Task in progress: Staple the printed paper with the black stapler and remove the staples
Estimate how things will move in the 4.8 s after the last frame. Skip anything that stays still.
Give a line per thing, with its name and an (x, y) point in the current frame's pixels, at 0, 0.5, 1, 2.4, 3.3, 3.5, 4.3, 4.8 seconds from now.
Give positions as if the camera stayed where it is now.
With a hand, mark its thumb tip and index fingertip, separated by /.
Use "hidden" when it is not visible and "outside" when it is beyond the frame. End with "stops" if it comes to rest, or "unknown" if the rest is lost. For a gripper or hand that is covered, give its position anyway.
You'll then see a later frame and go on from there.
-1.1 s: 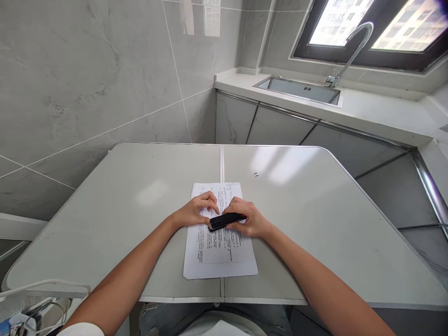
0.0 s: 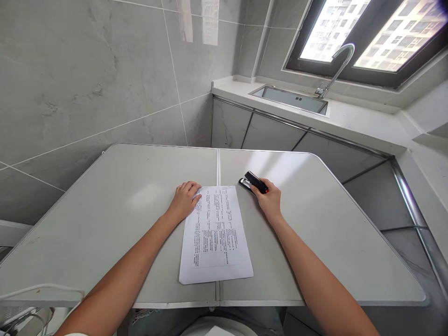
black stapler: (253, 183) (248, 190) (246, 194) (236, 194) (243, 193) (248, 192) (217, 219) (249, 221)
printed paper sheets: (215, 232) (216, 233) (215, 236) (211, 244) (211, 244) (211, 244) (222, 241) (254, 240)
left hand: (199, 194)/(202, 189) (197, 193)/(198, 192) (208, 203)/(213, 196) (221, 227)/(234, 215) (219, 225)/(232, 214) (221, 224)/(230, 212) (168, 178)/(164, 192) (169, 175)/(166, 189)
right hand: (252, 186)/(255, 181) (245, 193)/(247, 187) (245, 196)/(242, 188) (241, 198)/(228, 191) (247, 196)/(238, 186) (251, 195)/(247, 187) (223, 225)/(218, 219) (251, 224)/(251, 218)

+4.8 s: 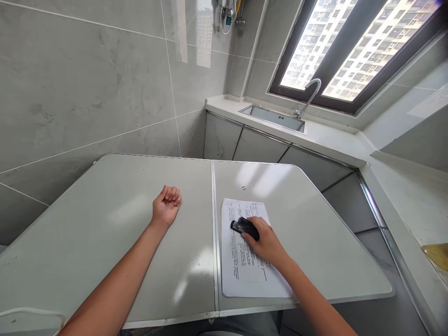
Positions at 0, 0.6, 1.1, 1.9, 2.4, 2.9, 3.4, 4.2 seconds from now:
left hand: (169, 186)/(165, 200) (183, 195)/(186, 205) (195, 209)/(201, 214) (196, 207)/(201, 215) (195, 212)/(201, 214) (195, 211)/(201, 214) (191, 210)/(189, 218) (192, 219)/(190, 220)
right hand: (247, 232)/(247, 226) (271, 186)/(271, 194) (261, 191)/(262, 197) (260, 194)/(272, 200) stops

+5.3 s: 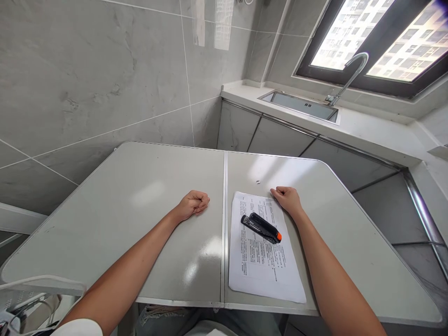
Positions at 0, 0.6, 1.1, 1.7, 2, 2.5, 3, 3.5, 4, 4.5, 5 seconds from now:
black stapler: (261, 228) (261, 228) (261, 228) (259, 228) (248, 232) (206, 230) (184, 220) (188, 224) stops
printed paper sheets: (262, 245) (262, 245) (262, 245) (257, 247) (246, 250) (205, 251) (182, 241) stops
small strip of staples: (258, 182) (258, 182) (258, 182) (258, 182) (258, 182) (258, 182) (258, 182) (258, 182) (256, 182) (190, 173) (191, 174)
left hand: (201, 209)/(198, 207) (199, 209)/(198, 208) (197, 205)/(199, 205) (176, 183)/(172, 184) (174, 183)/(170, 184) (137, 176)/(136, 186) (147, 178)/(143, 180) (156, 171)/(158, 171) (153, 172)/(148, 185) (141, 170)/(147, 189) (137, 170)/(148, 188)
right hand: (273, 190)/(286, 196) (273, 191)/(285, 197) (273, 190)/(286, 197) (258, 232)/(258, 222) (247, 234)/(246, 225) (207, 237)/(204, 227) (182, 229)/(182, 217) (262, 186)/(260, 178) (253, 181)/(253, 181) (191, 173)/(190, 173) (238, 175)/(233, 176)

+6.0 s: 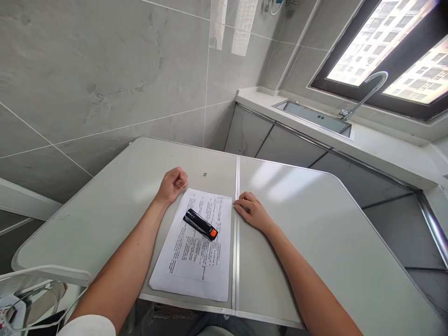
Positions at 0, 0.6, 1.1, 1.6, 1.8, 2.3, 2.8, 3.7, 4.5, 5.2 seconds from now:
black stapler: (200, 224) (200, 224) (200, 224) (200, 224) (200, 224) (200, 224) (200, 224) (221, 222) (232, 223) (230, 220)
printed paper sheets: (196, 243) (196, 243) (196, 243) (196, 246) (196, 246) (197, 241) (195, 240) (222, 241) (238, 243) (255, 235)
left hand: (181, 170)/(181, 182) (209, 198)/(210, 198) (209, 196)/(212, 196) (206, 191)/(207, 195) (205, 190)/(206, 194) (204, 188)/(205, 192) (192, 175)/(194, 177) (187, 172)/(189, 173) (188, 173)/(189, 176) (214, 202)/(219, 205)
right hand: (237, 205)/(232, 206) (239, 202)/(232, 200) (238, 202)/(232, 199) (232, 202)/(231, 199) (232, 201)/(234, 205) (225, 211)/(234, 226) (221, 221)/(227, 242) (246, 221)/(255, 242) (261, 226)/(265, 242) (236, 227)/(237, 224)

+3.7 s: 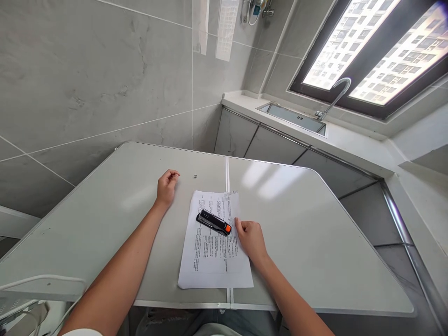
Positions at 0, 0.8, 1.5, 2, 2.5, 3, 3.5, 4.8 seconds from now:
black stapler: (214, 222) (225, 223) (223, 219) (229, 219) (232, 212) stops
printed paper sheets: (214, 239) (229, 239) (238, 230) stops
left hand: (178, 176)/(179, 177) (179, 177)/(180, 179) (206, 203)/(210, 205) (208, 205)/(215, 206) (212, 222)/(220, 204) (217, 217)/(217, 211) stops
right hand: (237, 218)/(246, 238) (252, 222)/(256, 237) (228, 226)/(229, 223) (231, 222)/(229, 216) (235, 216)/(232, 209) (235, 213)/(233, 203) (257, 203)/(248, 211) (254, 207)/(265, 216)

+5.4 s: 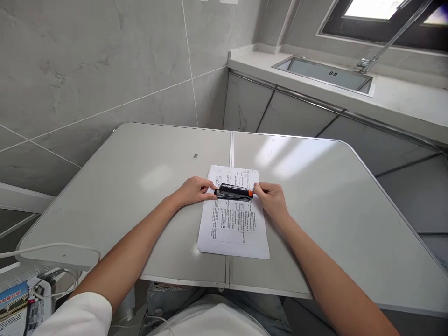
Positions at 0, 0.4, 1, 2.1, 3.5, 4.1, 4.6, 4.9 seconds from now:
left hand: (217, 198)/(216, 192) (217, 198)/(217, 191) (211, 190)/(218, 188) (197, 161)/(211, 167) (205, 171)/(208, 168) (207, 172)/(211, 169) (201, 168)/(205, 163) (191, 160)/(202, 160)
right hand: (258, 188)/(271, 197) (257, 185)/(268, 198) (255, 184)/(266, 197) (240, 196)/(238, 189) (233, 201)/(234, 194) (233, 202)/(233, 193) (226, 171)/(217, 172) (204, 171)/(193, 173)

